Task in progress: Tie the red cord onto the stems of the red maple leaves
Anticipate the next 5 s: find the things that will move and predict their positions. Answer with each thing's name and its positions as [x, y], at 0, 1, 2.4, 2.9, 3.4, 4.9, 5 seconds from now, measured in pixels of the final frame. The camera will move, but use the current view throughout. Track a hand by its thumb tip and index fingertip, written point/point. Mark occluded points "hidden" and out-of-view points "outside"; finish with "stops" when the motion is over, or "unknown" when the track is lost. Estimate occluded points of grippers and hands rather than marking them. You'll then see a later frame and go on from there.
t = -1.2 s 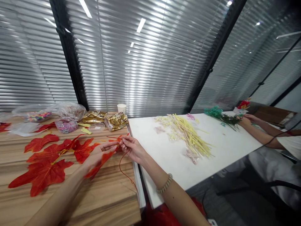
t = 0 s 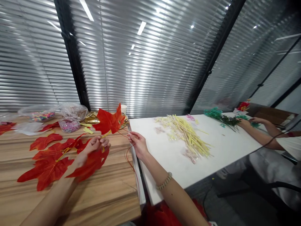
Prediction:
thin red cord: [128, 153] [127, 164] [124, 137] [122, 139] hidden hidden hidden
right hand: [130, 135]/[130, 133] [124, 139]/[123, 136] [121, 142]/[119, 140] [125, 141]/[120, 141] [124, 146]/[116, 144] [124, 142]/[119, 142] [124, 142]/[119, 142]

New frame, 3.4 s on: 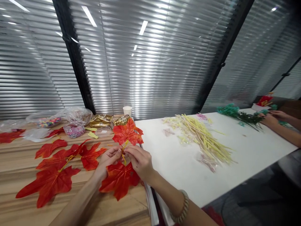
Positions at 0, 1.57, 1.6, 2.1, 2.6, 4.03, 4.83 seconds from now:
red maple leaf sprig with yellow stem: [124, 157] [126, 156] [126, 156] [125, 156] [125, 157] [123, 157] [136, 150]
thin red cord: hidden hidden hidden hidden [140, 184] [137, 181] [123, 149]
right hand: [131, 154]/[122, 152] [130, 149]/[125, 149] [130, 149]/[125, 149] [126, 151]/[124, 150] [127, 150]/[125, 150] [123, 150]/[121, 150] [134, 140]/[134, 143]

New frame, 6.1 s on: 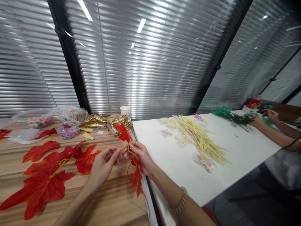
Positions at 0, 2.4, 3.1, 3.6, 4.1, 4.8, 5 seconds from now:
red maple leaf sprig with yellow stem: [131, 154] [129, 167] [122, 174] [112, 220] outside [125, 174] [122, 171]
thin red cord: [128, 168] hidden [133, 155] [138, 155] [131, 178] outside outside
left hand: [121, 150]/[120, 152] [128, 159]/[129, 158] [120, 163]/[120, 166] [108, 219]/[110, 206] [110, 218]/[124, 195] [122, 161]/[123, 164] [121, 160]/[123, 162]
right hand: [130, 145]/[128, 148] [137, 140]/[138, 136] [138, 140]/[137, 135] [143, 137]/[140, 136] [132, 173]/[124, 173] [128, 189]/[125, 189] [129, 179]/[128, 181]

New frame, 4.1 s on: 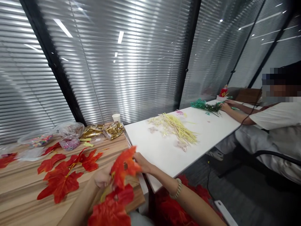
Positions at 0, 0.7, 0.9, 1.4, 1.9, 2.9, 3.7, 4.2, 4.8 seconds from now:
red maple leaf sprig with yellow stem: [116, 190] [121, 161] [119, 160] [110, 153] [109, 151] [104, 148] [102, 148] [107, 147] [109, 147]
thin red cord: [127, 165] [114, 204] [130, 201] [124, 181] [121, 183] [125, 176] [124, 175] [124, 178] [123, 179]
left hand: [114, 183]/[122, 173] [118, 153]/[119, 155] [117, 152]/[119, 154] [107, 146]/[107, 146] [108, 147]/[107, 146] [101, 144]/[98, 145] [101, 144]/[98, 146] [106, 146]/[104, 146] [108, 146]/[106, 148]
right hand: [127, 162]/[122, 163] [123, 167]/[122, 169] [124, 162]/[123, 164] [118, 139]/[116, 140] [117, 145]/[116, 147] [124, 139]/[123, 140] [124, 139]/[123, 141] stops

